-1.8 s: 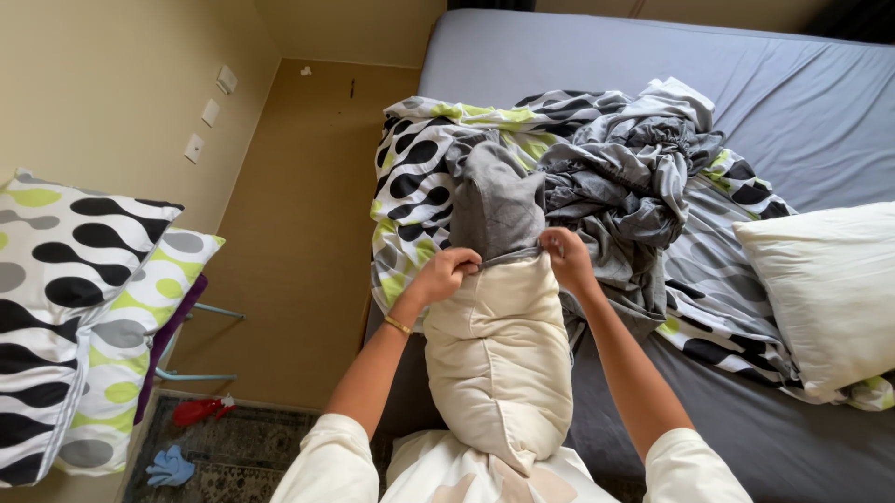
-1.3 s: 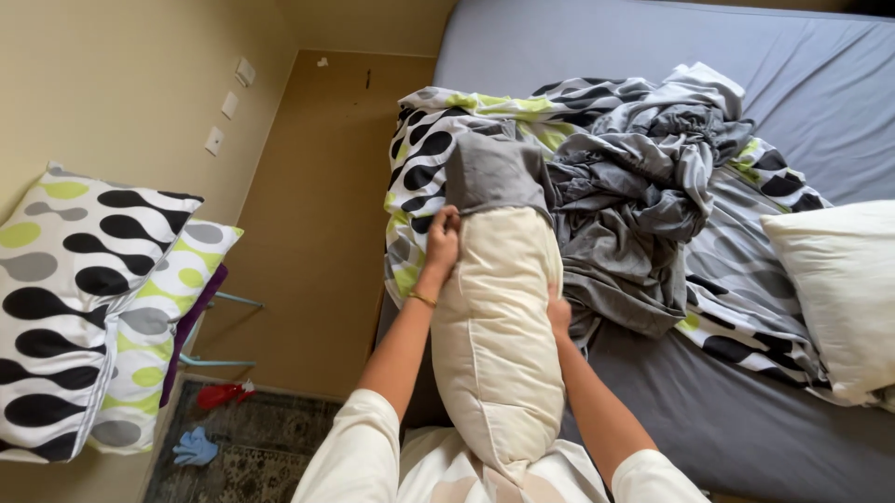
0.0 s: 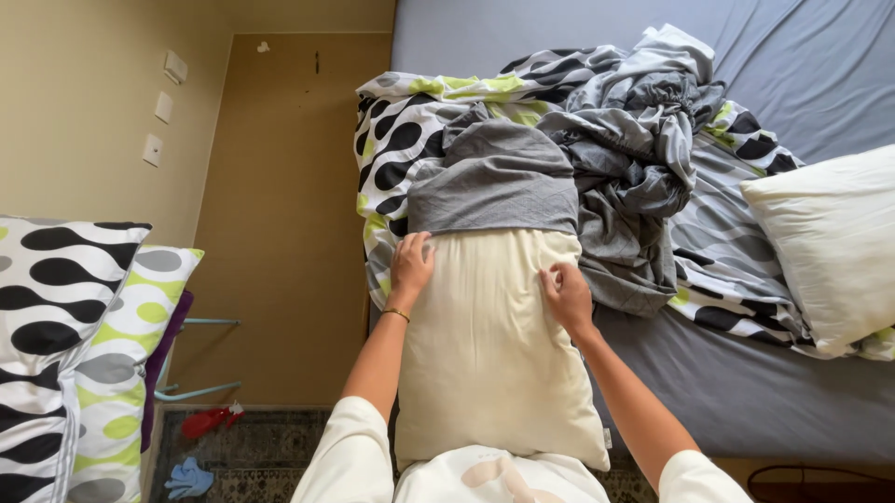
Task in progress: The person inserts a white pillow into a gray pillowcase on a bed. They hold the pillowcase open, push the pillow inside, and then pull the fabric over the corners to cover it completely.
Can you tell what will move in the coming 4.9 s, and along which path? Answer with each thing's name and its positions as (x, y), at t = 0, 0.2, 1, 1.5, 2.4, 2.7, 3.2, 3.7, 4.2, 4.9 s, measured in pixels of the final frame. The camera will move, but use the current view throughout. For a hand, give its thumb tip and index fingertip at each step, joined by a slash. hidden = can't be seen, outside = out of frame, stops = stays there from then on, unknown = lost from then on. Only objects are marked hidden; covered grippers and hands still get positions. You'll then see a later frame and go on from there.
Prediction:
white pillow: (495, 321) (492, 326) (494, 337) (497, 344) (491, 335) (491, 330) (483, 324) (482, 327) (484, 334) (485, 339)
gray pillowcase: (495, 182) (492, 190) (489, 204) (486, 219) (476, 203) (471, 211) (466, 211) (473, 211) (473, 212) (486, 222)
left hand: (432, 253)/(428, 235) (432, 248)/(434, 236) (444, 284)/(450, 280) (451, 303)/(458, 297) (500, 255)/(499, 245) (520, 240)/(522, 240) (535, 250)/(531, 250) (485, 262)/(490, 247) (412, 267)/(416, 258) (404, 269)/(416, 264)
right hand: (540, 274)/(551, 274) (529, 252)/(534, 237) (554, 248)/(548, 245) (561, 255)/(550, 250) (555, 271)/(557, 270) (551, 258)/(555, 252) (551, 258)/(556, 251) (555, 251)/(548, 245) (553, 261)/(545, 257) (562, 296)/(546, 289)

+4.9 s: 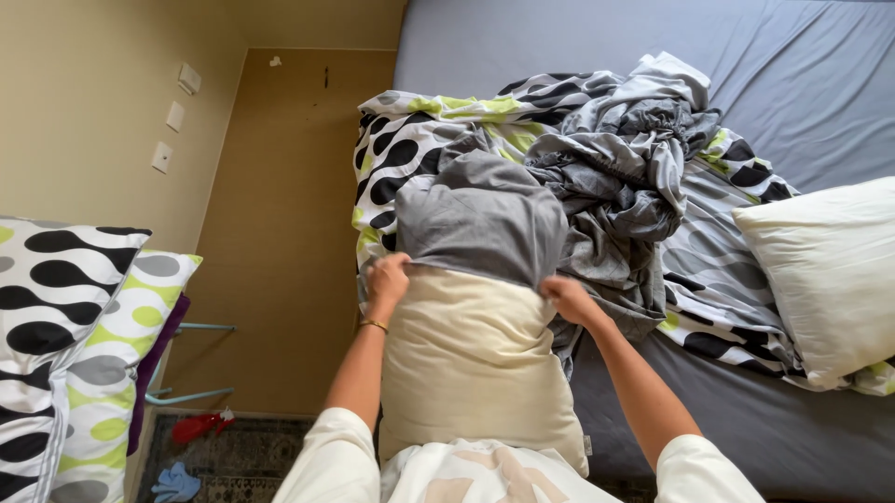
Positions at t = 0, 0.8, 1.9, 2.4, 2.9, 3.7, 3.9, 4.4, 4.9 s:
white pillow: (475, 340) (473, 324) (495, 334) (478, 303) (477, 314) (481, 330) (479, 320) (487, 314) (523, 303)
gray pillowcase: (482, 224) (479, 202) (479, 167) (462, 150) (472, 168) (468, 198) (472, 190) (469, 178) (530, 175)
left hand: (399, 265)/(412, 261) (410, 294)/(414, 295) (512, 303)/(496, 313) (437, 207)/(432, 194) (440, 198)/(447, 194) (458, 260)/(468, 261) (447, 253)/(458, 251) (454, 272)/(457, 276) (495, 259)/(491, 263)
right hand: (554, 301)/(539, 292) (527, 289)/(552, 278) (526, 219)/(524, 207) (502, 205)/(504, 192) (503, 233)/(492, 229) (517, 272)/(510, 271) (497, 261)/(503, 251) (493, 245)/(498, 220) (573, 266)/(589, 258)

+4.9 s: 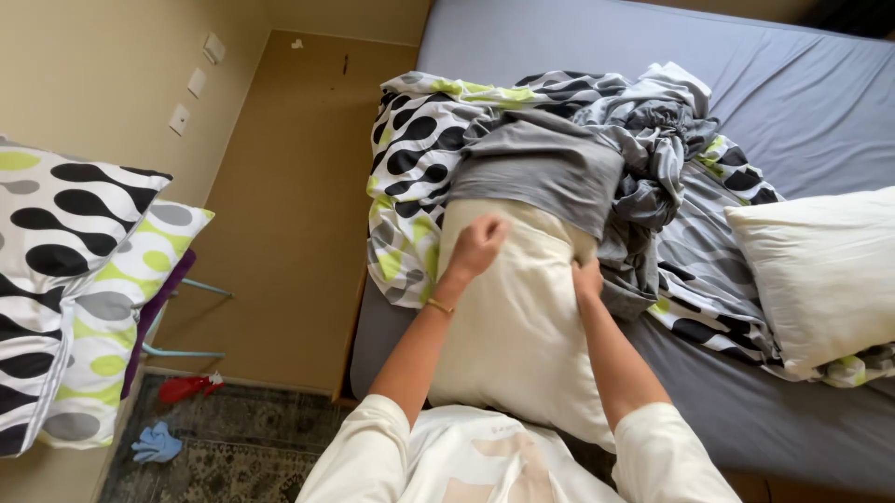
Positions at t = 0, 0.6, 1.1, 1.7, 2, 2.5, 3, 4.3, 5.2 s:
white pillow: (520, 291) (516, 282) (479, 309) (474, 300) (475, 295) (484, 299) (484, 306) (477, 304) (475, 305)
gray pillowcase: (538, 168) (537, 168) (483, 189) (481, 180) (485, 179) (492, 186) (492, 198) (486, 203) (481, 210)
left hand: (505, 229)/(500, 234) (440, 258)/(443, 268) (411, 302)/(415, 308) (400, 254)/(396, 251) (404, 231)/(403, 218) (414, 236)/(430, 232) (397, 235)/(416, 233) (422, 240)/(437, 237) (410, 252)/(422, 252)
right hand: (572, 258)/(587, 253) (570, 262)/(582, 250) (544, 298)/(549, 288) (529, 252)/(535, 240) (524, 234)/(521, 228) (544, 257)/(539, 252) (539, 267)/(531, 268) (471, 269)/(470, 272) (466, 277)/(466, 281)

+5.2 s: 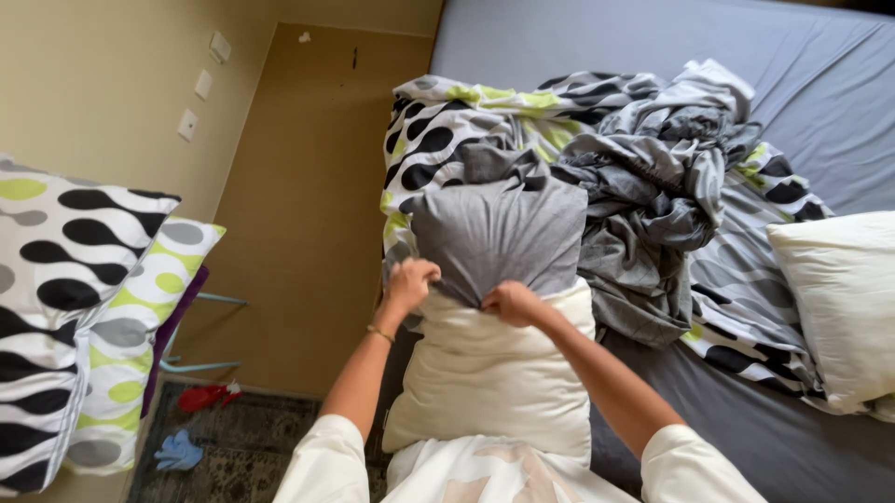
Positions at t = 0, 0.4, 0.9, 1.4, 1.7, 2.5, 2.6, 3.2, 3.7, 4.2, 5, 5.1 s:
white pillow: (495, 333) (497, 319) (504, 308) (497, 299) (496, 305) (495, 312) (499, 309) (504, 307) (508, 302) (537, 316) (522, 329) (517, 334)
gray pillowcase: (501, 232) (500, 212) (515, 198) (512, 191) (511, 199) (519, 206) (515, 200) (517, 198) (518, 191) (561, 158) (538, 181) (536, 186)
left hand: (427, 276)/(439, 276) (441, 284)/(426, 295) (436, 278)/(434, 283) (432, 265)/(428, 256) (443, 234)/(445, 224) (443, 245)/(449, 239) (449, 253)/(448, 252) (523, 260)/(525, 250) (520, 237)/(521, 236) (507, 225)/(497, 210) (504, 240)/(505, 236) (499, 235)/(500, 231)
right hand: (486, 302)/(486, 306) (540, 283)/(560, 275) (559, 291)/(573, 300) (527, 250)/(532, 232) (524, 263)/(522, 266) (547, 281)/(542, 281) (554, 267)/(547, 266) (546, 270)/(543, 262) (567, 259)/(570, 257) (514, 237)/(525, 225) (559, 244)/(551, 240) (556, 259)/(544, 253)

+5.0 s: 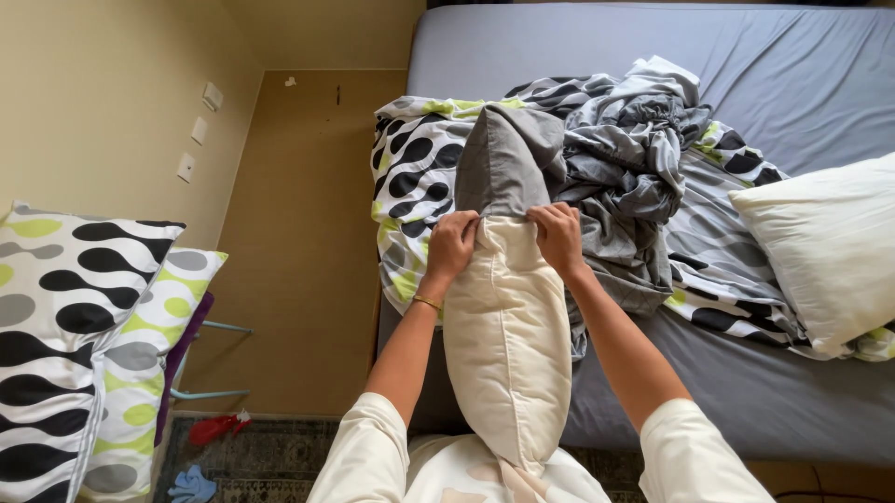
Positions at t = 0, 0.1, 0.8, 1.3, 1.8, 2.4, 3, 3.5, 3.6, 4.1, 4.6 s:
white pillow: (506, 305) (501, 310) (509, 308) (505, 311) (500, 293) (499, 278) (500, 279) (492, 288) (489, 272) (485, 274) (485, 281)
gray pillowcase: (503, 162) (503, 167) (505, 184) (497, 189) (488, 164) (482, 150) (487, 153) (499, 175) (485, 161) stops
left hand: (479, 221)/(480, 217) (474, 218)/(475, 214) (474, 263)/(484, 262) (473, 268)/(488, 265) (465, 226)/(469, 221) (475, 206)/(446, 205) (465, 219)/(465, 228) (422, 261)/(421, 269) (420, 265)/(419, 272) (430, 240)/(422, 224) (471, 215)/(475, 209)
right hand: (531, 219)/(523, 216) (530, 234)/(518, 229) (534, 239)/(526, 237) (534, 239)/(524, 237) (539, 219)/(532, 212) (517, 196)/(527, 180) (553, 189)/(548, 182) (477, 241)/(476, 241) (491, 253)/(486, 244) (535, 226)/(539, 221) (513, 257)/(504, 247)

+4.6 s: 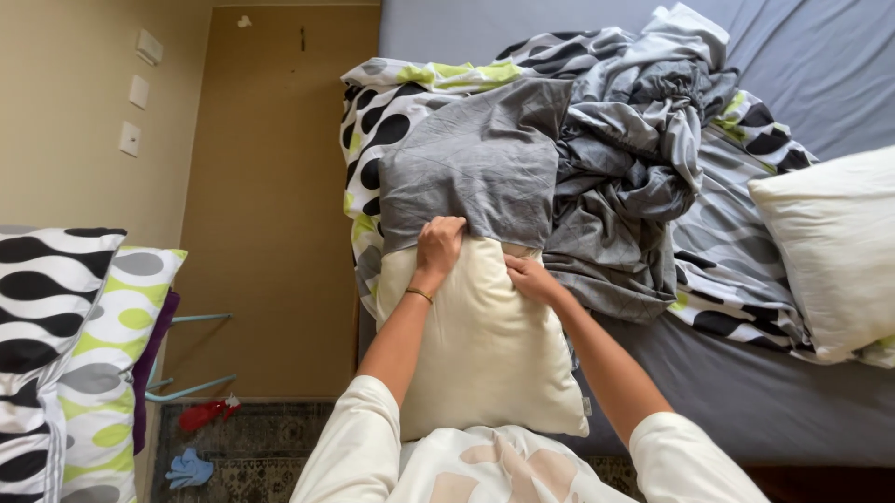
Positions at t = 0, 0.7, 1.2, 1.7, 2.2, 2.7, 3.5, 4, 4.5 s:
white pillow: (478, 300) (482, 303) (479, 316) (478, 324) (469, 334) (474, 338) (480, 335) stops
gray pillowcase: (475, 170) (481, 169) (499, 196) (475, 205) (481, 213) (486, 215) (469, 216) stops
left hand: (462, 228)/(467, 222) (416, 240)/(420, 229) (410, 257)/(424, 251) (427, 288)/(433, 284) (396, 284)/(408, 276) (410, 297)/(417, 294) (422, 301)/(430, 300) (423, 293)/(434, 290) (428, 295)/(442, 291)
right hand: (509, 273)/(499, 260) (549, 242)/(541, 239) (549, 295)/(534, 291) (558, 263)/(554, 255) (518, 307)/(510, 303) (525, 302)/(516, 300) (526, 269)/(526, 264) (531, 270)/(532, 264) (552, 268)/(536, 263)

